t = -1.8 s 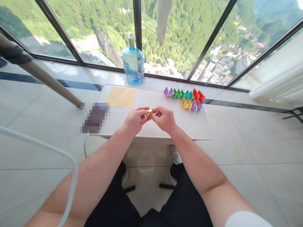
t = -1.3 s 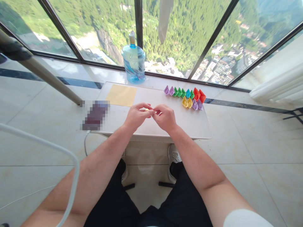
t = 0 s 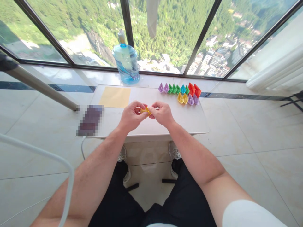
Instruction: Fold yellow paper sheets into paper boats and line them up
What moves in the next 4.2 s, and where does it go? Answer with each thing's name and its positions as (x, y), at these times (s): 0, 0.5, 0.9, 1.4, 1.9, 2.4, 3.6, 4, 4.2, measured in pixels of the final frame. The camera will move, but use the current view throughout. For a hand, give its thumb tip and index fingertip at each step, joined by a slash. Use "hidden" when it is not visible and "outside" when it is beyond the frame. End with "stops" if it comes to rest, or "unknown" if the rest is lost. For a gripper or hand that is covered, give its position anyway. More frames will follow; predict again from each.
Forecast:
left hand: (149, 113)/(144, 110) (152, 114)/(148, 113) (151, 115)/(148, 116) (147, 114)/(147, 115) (149, 112)/(147, 115) (147, 109)/(147, 102) (145, 103)/(149, 102) (144, 102)/(151, 103) (144, 102)/(152, 104)

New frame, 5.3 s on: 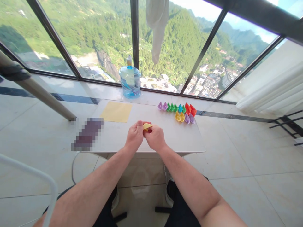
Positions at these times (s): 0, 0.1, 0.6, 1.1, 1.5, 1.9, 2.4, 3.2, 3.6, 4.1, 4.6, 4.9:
yellow paper boat: (147, 126) (147, 127) (151, 126) (153, 126) (154, 125) (156, 126) (155, 127) (152, 123) (147, 126) (147, 127) (148, 128) (149, 128)
left hand: (143, 119)/(151, 124) (143, 119)/(151, 125) (152, 128)/(152, 122) (152, 127)/(154, 121) (152, 127)/(151, 118) (152, 127)/(155, 120) (152, 128)/(156, 122) (149, 124)/(150, 121) (150, 126)/(149, 124) (150, 126)/(149, 125) stops
right hand: (143, 131)/(144, 134) (143, 131)/(144, 135) (146, 129)/(146, 130) (149, 129)/(152, 130) (148, 129)/(151, 129) (148, 129)/(152, 132) (149, 130)/(152, 133) (154, 123)/(155, 123) (149, 127)/(149, 124) (149, 126)/(147, 126) stops

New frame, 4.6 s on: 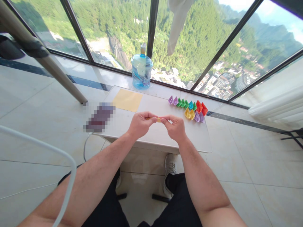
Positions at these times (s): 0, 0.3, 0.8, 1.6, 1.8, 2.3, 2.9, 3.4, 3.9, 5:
yellow paper boat: (159, 120) (159, 120) (160, 121) (161, 124) (162, 123) (161, 119) (163, 115) (164, 116) (159, 115) (158, 118)
left hand: (159, 118)/(158, 118) (159, 119)/(158, 119) (159, 120)/(156, 121) (158, 122)/(156, 123) (159, 122)/(157, 121) (160, 119)/(158, 113) (162, 120)/(160, 114) (165, 122)/(161, 117) (157, 116)/(156, 113) (157, 115)/(156, 115)
right hand: (161, 119)/(159, 118) (162, 119)/(159, 118) (159, 120)/(158, 122) (161, 122)/(162, 124) (163, 121)/(164, 124) (162, 114)/(163, 117) (161, 118)/(159, 120) (161, 119)/(159, 123) (169, 114)/(165, 112) (159, 122)/(159, 123)

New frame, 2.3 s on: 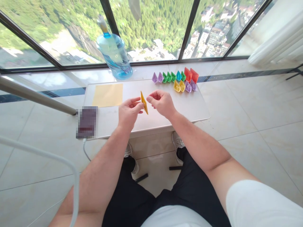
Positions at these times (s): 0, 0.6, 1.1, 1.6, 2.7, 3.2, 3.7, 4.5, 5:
yellow paper boat: (144, 103) (144, 98) (146, 99) (141, 100) (141, 103) (156, 88) (170, 85) stops
left hand: (145, 103)/(142, 98) (147, 104)/(144, 99) (150, 106)/(147, 101) (141, 102)/(140, 99) (140, 100)/(141, 101) (141, 100)/(141, 101) (146, 104)/(146, 105) stops
right hand: (145, 98)/(148, 100) (147, 102)/(145, 105) (147, 103)/(148, 108) (152, 95)/(148, 94) (147, 107)/(148, 108) (160, 98)/(158, 100) (171, 93)/(169, 95) stops

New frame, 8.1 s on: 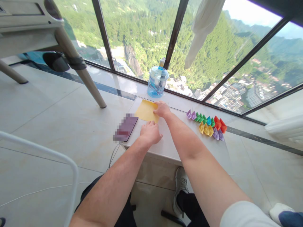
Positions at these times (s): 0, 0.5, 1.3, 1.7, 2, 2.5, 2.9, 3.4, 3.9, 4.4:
yellow paper sheet: (148, 111) (148, 111) (150, 110) (151, 110) (148, 105) (154, 105) (153, 104) (152, 103) (178, 128) (191, 126)
left hand: (162, 134)/(158, 129) (154, 122)/(153, 118) (156, 121)/(154, 121) (153, 120)/(153, 121) (152, 113)/(152, 116) (156, 113)/(156, 116) (155, 113)/(155, 115) (154, 113)/(155, 116) (175, 123)/(168, 125) (178, 126)/(175, 128)
right hand: (155, 111)/(154, 103) (159, 111)/(158, 110) (156, 114)/(157, 114) (157, 114)/(157, 114) (156, 117)/(156, 113) (154, 116)/(155, 113) (154, 115)/(154, 113) (153, 113)/(154, 112) (184, 119)/(178, 125) (199, 130)/(196, 129)

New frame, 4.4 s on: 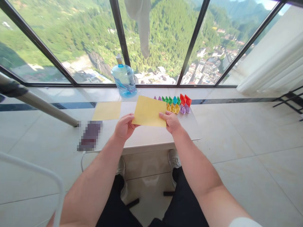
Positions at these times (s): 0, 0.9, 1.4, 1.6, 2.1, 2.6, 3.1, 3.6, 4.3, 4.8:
yellow paper sheet: (150, 112) (143, 115) (148, 113) (149, 112) (148, 115) (148, 115) (148, 116) (147, 115) (154, 129) (150, 124)
left hand: (134, 116)/(135, 119) (135, 120)/(130, 120) (140, 120)/(137, 119) (132, 111)/(139, 113) (138, 115)/(135, 117) (137, 115)/(136, 117) (137, 115)/(136, 117) (135, 114)/(135, 116) (147, 120)/(144, 121) (141, 113)/(140, 116)
right hand: (157, 113)/(158, 112) (158, 121)/(157, 108) (156, 116)/(156, 115) (156, 115)/(156, 115) (156, 115)/(156, 116) (155, 115)/(156, 116) (155, 115)/(156, 117) (155, 113)/(157, 113) (146, 119)/(149, 122) (149, 111)/(151, 115)

